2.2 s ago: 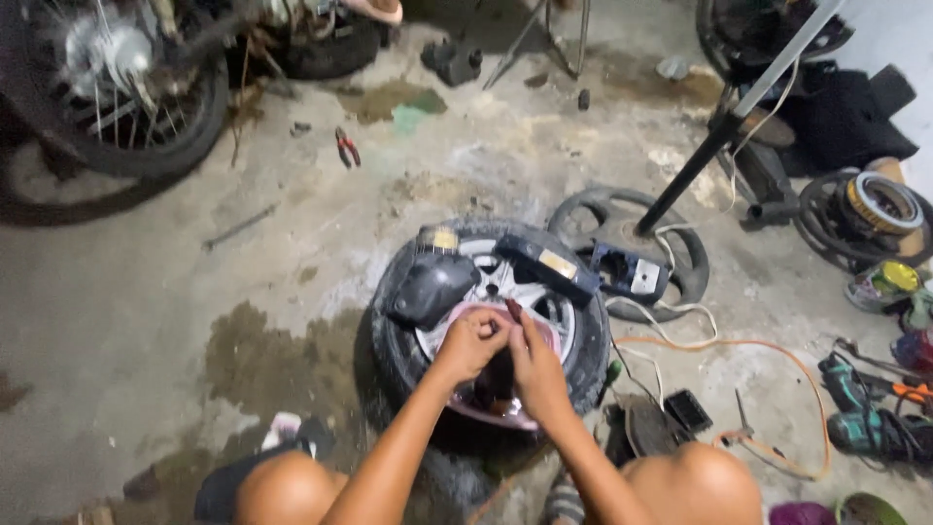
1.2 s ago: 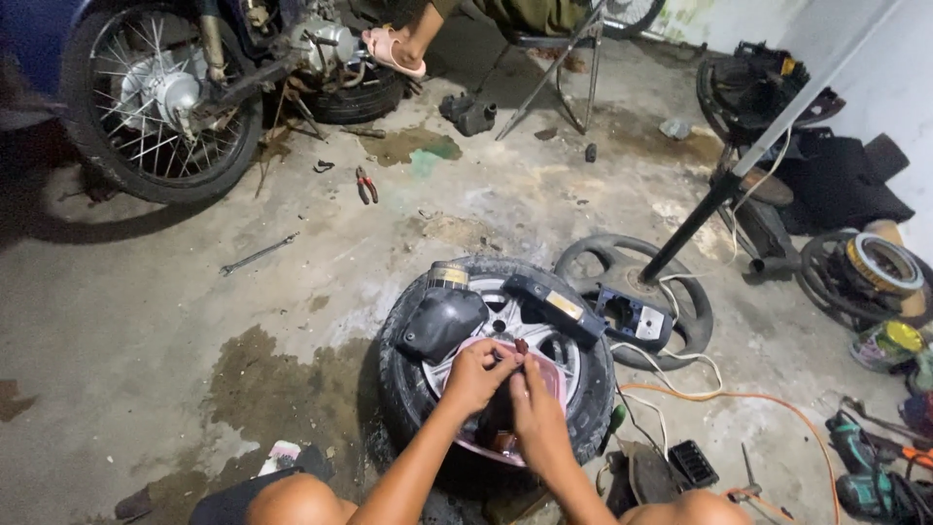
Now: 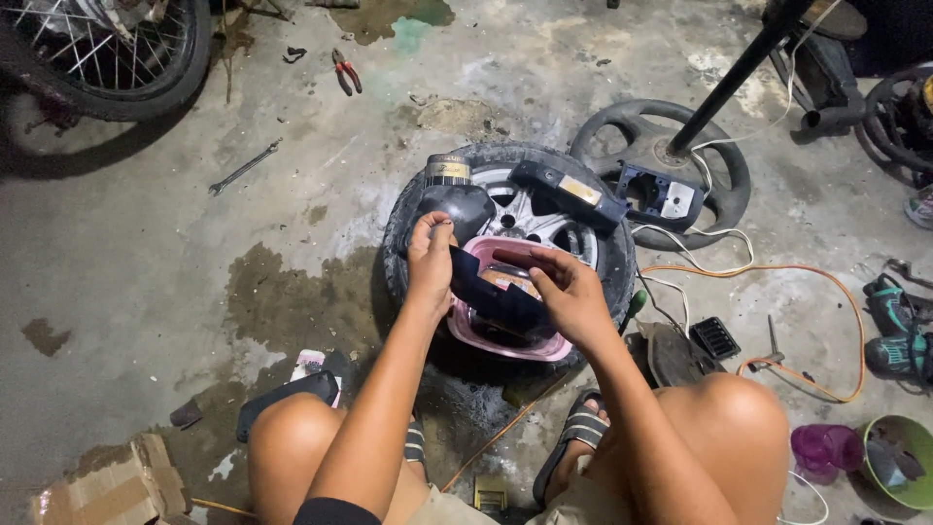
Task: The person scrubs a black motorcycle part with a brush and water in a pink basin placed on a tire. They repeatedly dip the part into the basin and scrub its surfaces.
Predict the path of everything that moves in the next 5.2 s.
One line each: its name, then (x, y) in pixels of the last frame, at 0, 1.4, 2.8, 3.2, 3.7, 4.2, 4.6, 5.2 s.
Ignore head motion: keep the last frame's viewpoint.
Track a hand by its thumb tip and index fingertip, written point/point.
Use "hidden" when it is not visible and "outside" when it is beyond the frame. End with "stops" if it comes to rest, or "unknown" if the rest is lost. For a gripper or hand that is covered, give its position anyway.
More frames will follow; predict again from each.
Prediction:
black plastic motorcycle part: (493, 295) (492, 314) (498, 324) (507, 322) (504, 329) stops
small reddish-brown scrubber: (516, 260) hidden (517, 270) (514, 245) (515, 247) (511, 237) (515, 251) (511, 245)
left hand: (448, 225)/(446, 218) (485, 236)/(478, 242) (507, 252)/(501, 286) (526, 253)/(517, 286) (525, 252)/(504, 289) (515, 241)/(508, 272) (527, 257)/(508, 292) (525, 254)/(506, 289)
right hand: (535, 271)/(533, 245) (523, 313)/(523, 310) (501, 297)/(531, 246) (519, 284)/(549, 231) (517, 288)/(545, 234) (490, 311)/(526, 235) (491, 317)/(535, 234) (496, 301)/(542, 233)

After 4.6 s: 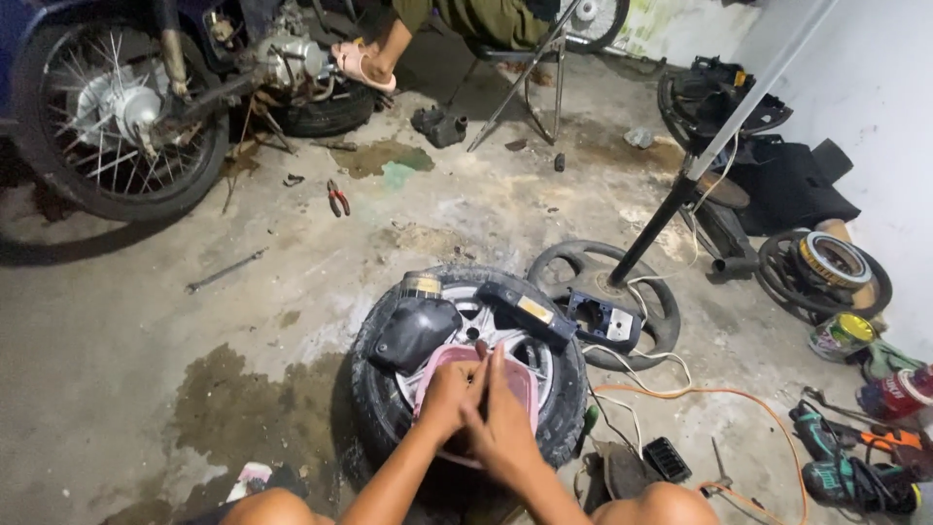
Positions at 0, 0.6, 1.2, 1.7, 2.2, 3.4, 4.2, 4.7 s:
small reddish-brown scrubber: (483, 350) (478, 348) (493, 370) (492, 372) (489, 372) (487, 369) (485, 374) hidden
right hand: (461, 404)/(499, 339) (464, 393)/(504, 340) (483, 390)/(505, 354) (476, 393)/(504, 351) (475, 388)/(501, 348) (476, 386)/(493, 349) (471, 383)/(497, 350) (484, 380)/(502, 352)

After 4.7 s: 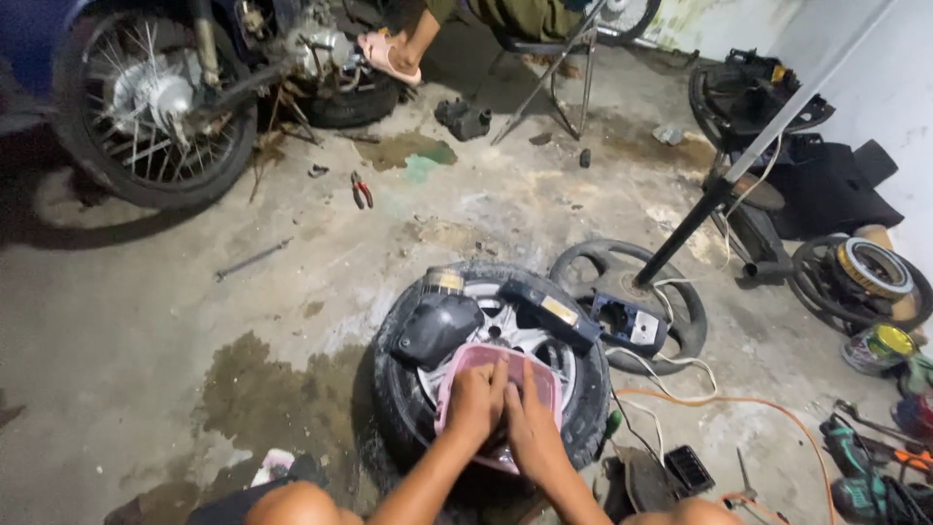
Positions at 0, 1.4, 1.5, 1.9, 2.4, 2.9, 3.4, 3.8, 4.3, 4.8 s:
black plastic motorcycle part: (497, 433) (493, 422) (491, 426) (485, 427) (484, 422) (497, 428) (497, 434) (499, 431) (490, 416) (477, 433)
small reddish-brown scrubber: hidden hidden hidden hidden (521, 399) (514, 381) (517, 380) (506, 372) (499, 369) (509, 396)
left hand: (505, 358)/(494, 397) (514, 392)/(493, 394) (511, 393)/(488, 400) (501, 390)/(482, 399) (499, 371)/(487, 395) (510, 372)/(504, 390) (516, 375)/(503, 399) (510, 377)/(502, 398) (493, 387)/(494, 396) (458, 432)/(461, 420)
right hand: (510, 386)/(528, 356) (508, 411)/(508, 414) (508, 409)/(507, 409) (505, 419)/(499, 397) (530, 402)/(518, 410) (518, 409)/(518, 378) (513, 404)/(521, 374) (521, 406)/(512, 376) (526, 394)/(514, 373) (529, 431)/(515, 401)

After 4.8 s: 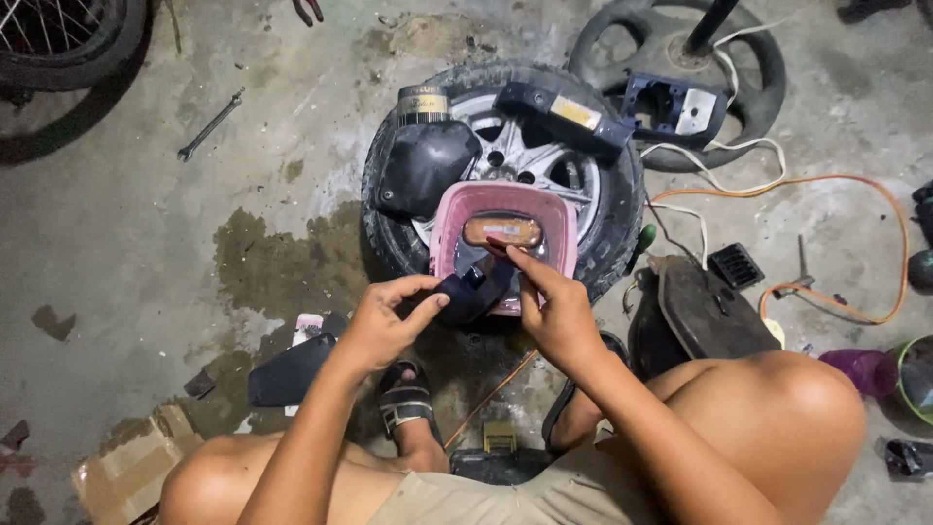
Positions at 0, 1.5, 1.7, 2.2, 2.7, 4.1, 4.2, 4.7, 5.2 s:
black plastic motorcycle part: (464, 295) (472, 298) (470, 300) (464, 302) (475, 299) (459, 277) (457, 273) (461, 262) (466, 273)
small reddish-brown scrubber: (499, 245) (482, 253) (477, 249) (473, 252) (484, 247) (504, 292) (497, 290) (480, 285) hidden
left hand: (440, 298)/(444, 282) (468, 295)/(475, 277) (468, 297)/(476, 277) (460, 292)/(470, 271) (472, 301)/(484, 280) (434, 286)/(405, 271) (427, 275)/(404, 265) (393, 224)/(396, 239) (418, 241)/(414, 254)
right hand: (528, 281)/(506, 250) (447, 363)/(507, 245) (449, 357)/(506, 239) (442, 378)/(486, 252) (451, 333)/(511, 215) (507, 293)/(503, 271) (505, 292)/(504, 270) (521, 284)/(523, 268) (518, 261)/(520, 260)

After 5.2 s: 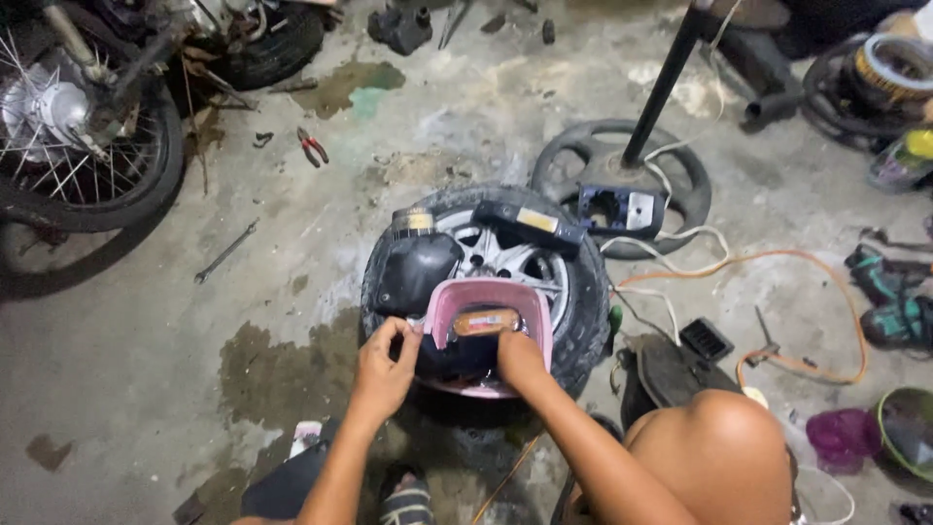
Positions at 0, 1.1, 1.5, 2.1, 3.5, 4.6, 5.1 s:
black plastic motorcycle part: (459, 357) (466, 368) (463, 375) (458, 376) (445, 371) (465, 377) (472, 374)
left hand: (415, 328)/(412, 341) (458, 342)/(456, 358) (452, 346)/(444, 373) (447, 342)/(443, 370) (447, 385)/(440, 371) (456, 339)/(455, 364) (460, 343)/(456, 366)
right hand: (506, 346)/(508, 345) (458, 371)/(477, 319) (431, 401)/(464, 336) (463, 397)/(457, 347) (484, 361)/(475, 349) (491, 397)/(471, 337) (494, 401)/(466, 336)

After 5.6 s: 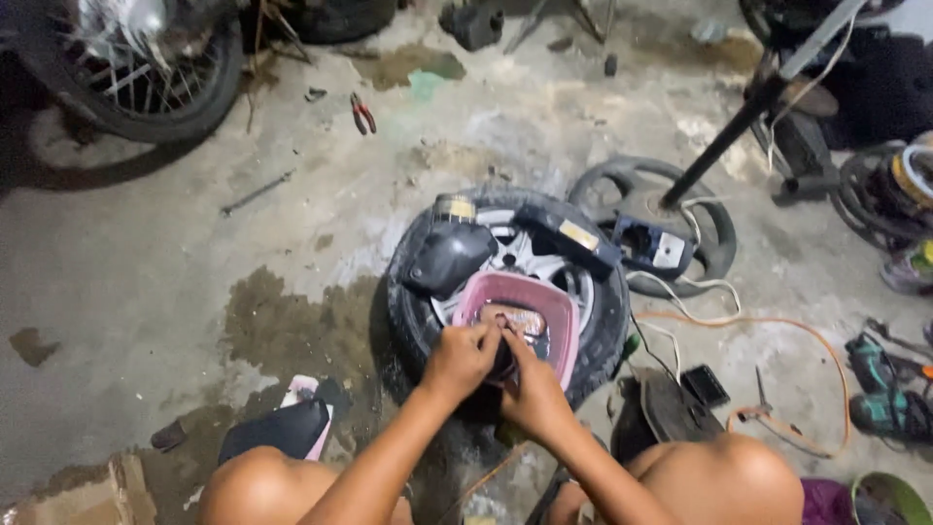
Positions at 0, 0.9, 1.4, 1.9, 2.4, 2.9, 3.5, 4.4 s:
black plastic motorcycle part: (500, 362) (499, 355) (501, 358) (498, 353) (499, 356) (502, 358) (498, 362) (491, 332)
small reddish-brown scrubber: (501, 322) (504, 318) (503, 319) (502, 315) (503, 321) (494, 310) (496, 307) (510, 298)
left hand: (499, 327)/(486, 349) (497, 320)/(478, 352) (498, 322)/(479, 356) (497, 312)/(487, 346) (496, 319)/(482, 352) (496, 322)/(486, 349) (495, 318)/(489, 344) (447, 301)/(429, 330)
right hand: (502, 384)/(502, 326) (513, 382)/(507, 325) (510, 389)/(508, 328) (513, 386)/(504, 322) (501, 383)/(503, 325) (507, 386)/(501, 320) (513, 396)/(501, 317) (514, 362)/(518, 326)

